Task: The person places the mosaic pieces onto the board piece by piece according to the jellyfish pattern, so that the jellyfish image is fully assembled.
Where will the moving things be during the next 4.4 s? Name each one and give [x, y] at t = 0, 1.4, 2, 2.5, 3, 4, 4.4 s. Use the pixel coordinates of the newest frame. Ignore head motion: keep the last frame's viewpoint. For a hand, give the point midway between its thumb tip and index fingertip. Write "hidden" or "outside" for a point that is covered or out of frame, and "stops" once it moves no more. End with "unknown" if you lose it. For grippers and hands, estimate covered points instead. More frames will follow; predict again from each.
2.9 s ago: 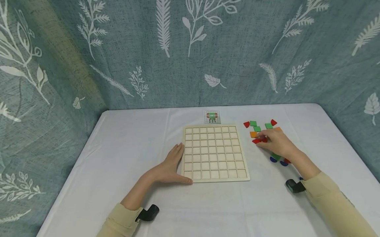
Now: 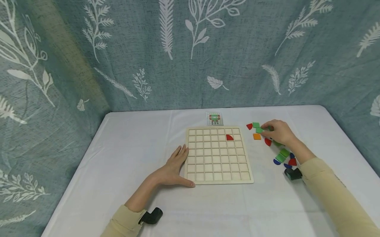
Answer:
green square tile: [259, 130] [222, 138] stops
green square tile: [256, 125] [256, 125] [256, 125] [249, 124] [222, 135] [215, 138] [216, 138]
right hand: [251, 130] [218, 134] [248, 124] [241, 125] [215, 134] [208, 137] [214, 133]

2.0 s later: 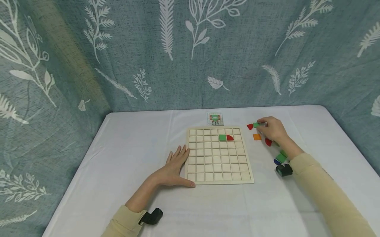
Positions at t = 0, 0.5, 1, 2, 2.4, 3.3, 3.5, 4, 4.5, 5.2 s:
green square tile: [256, 125] [249, 124] [222, 135] [215, 138] stops
green square tile: [272, 128] [272, 128] [272, 128] [272, 128] [272, 128] [270, 129] [269, 129] [223, 135] [209, 139] [208, 139]
right hand: [248, 124] [242, 125] [215, 134] [208, 137] [215, 133] [261, 129] [260, 128] [217, 135] [202, 139] [234, 125]

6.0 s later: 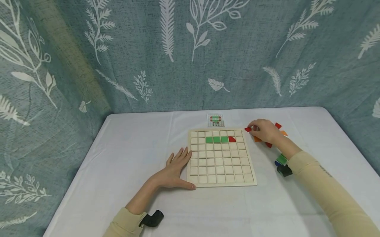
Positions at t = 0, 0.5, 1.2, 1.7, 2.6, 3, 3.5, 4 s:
red quarter-circle tile: [248, 130] [250, 131] [246, 126] [215, 129] [202, 140] stops
right hand: [240, 130] [241, 129] [239, 127] [209, 130] [194, 140] [211, 133] [252, 135] [249, 137]

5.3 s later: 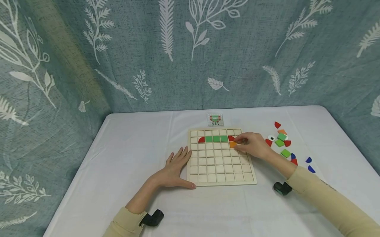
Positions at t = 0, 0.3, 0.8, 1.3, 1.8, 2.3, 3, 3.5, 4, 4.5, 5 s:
red quarter-circle tile: [269, 142] [269, 142] [268, 142] [264, 146] [262, 146] [249, 146] [234, 151] stops
right hand: [226, 144] [229, 142] [261, 141] [255, 144] [251, 146] [240, 145] [225, 152] [225, 152] [261, 141] [267, 144] [268, 137]

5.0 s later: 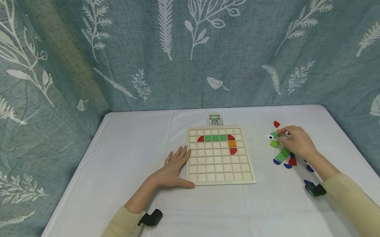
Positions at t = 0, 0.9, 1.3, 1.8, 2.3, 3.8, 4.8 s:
green square tile: [275, 134] [251, 140] [225, 153] stops
lime green square tile: [275, 144] [275, 144] [275, 144] [275, 144] [275, 148] [216, 154] [217, 154]
right hand: [267, 136] [242, 140] [217, 154] [221, 151] [264, 146] [210, 156] [268, 159]

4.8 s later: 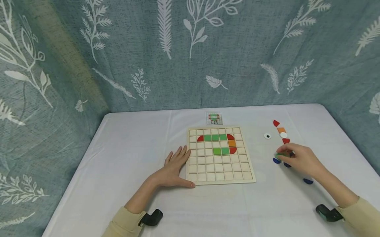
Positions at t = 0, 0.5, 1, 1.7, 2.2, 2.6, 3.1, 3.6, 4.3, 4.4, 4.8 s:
green square tile: [279, 156] [277, 156] [254, 151] [209, 152] [209, 152] [209, 152] [209, 152] [209, 152] [209, 152] [209, 152] hidden
red quarter-circle tile: [286, 141] [286, 141] [286, 141] [286, 141] [286, 141] [286, 141] [286, 141] [284, 143] [242, 144] [232, 145] [207, 150]
right hand: [267, 154] [268, 157] [246, 151] [202, 153] [216, 150] [257, 147] [276, 142] [274, 143] [234, 144] [225, 146] [200, 152]

